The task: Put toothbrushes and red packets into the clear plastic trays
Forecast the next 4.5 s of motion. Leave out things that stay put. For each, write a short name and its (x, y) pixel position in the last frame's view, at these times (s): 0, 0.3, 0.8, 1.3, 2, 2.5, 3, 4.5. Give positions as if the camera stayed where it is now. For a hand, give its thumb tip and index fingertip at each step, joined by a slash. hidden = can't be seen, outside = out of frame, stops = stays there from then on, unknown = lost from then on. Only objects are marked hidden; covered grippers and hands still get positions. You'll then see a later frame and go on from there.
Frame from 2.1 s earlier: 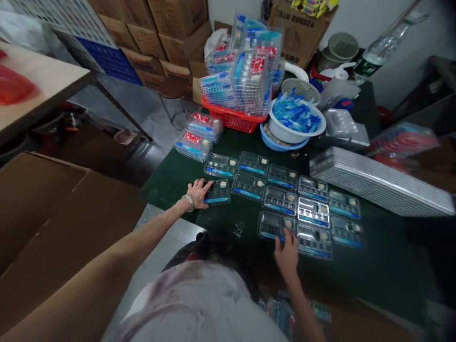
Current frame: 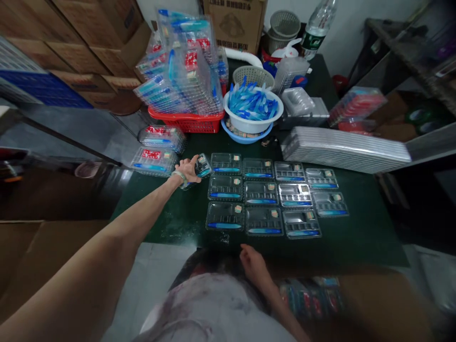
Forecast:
clear plastic tray with blue toothbrush: (197, 169) (203, 191) (210, 243) (225, 230) (224, 227) (225, 227) (225, 229) (219, 233)
left hand: (200, 181)/(198, 156) (196, 207)/(207, 177) (202, 259)/(222, 231) (219, 242)/(231, 226) (218, 240)/(228, 224) (219, 240)/(228, 223) (219, 243)/(226, 223) (197, 249)/(200, 235)
right hand: (243, 256)/(239, 248) (223, 239)/(222, 236) (239, 235)/(237, 231) (262, 230)/(261, 230) (302, 229)/(307, 229) unknown

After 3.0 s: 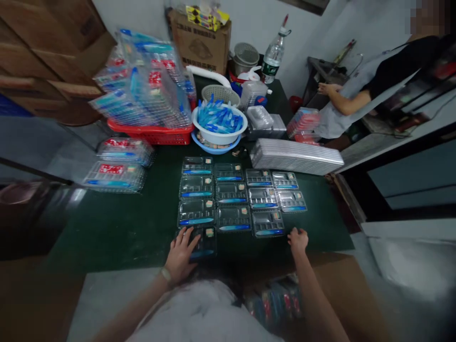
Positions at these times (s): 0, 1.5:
left hand: (191, 259)/(198, 236) (166, 271)/(170, 254)
right hand: (291, 230)/(295, 231) (210, 252)/(213, 245)

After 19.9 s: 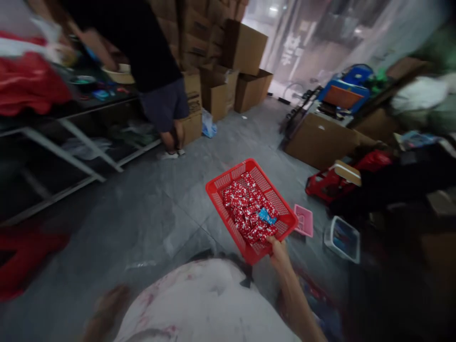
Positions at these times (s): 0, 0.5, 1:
red plastic basket of red packets: (251, 209) (146, 193) (73, 213)
right hand: (266, 237)/(268, 231) (172, 199)/(174, 194) (110, 194)/(111, 196)

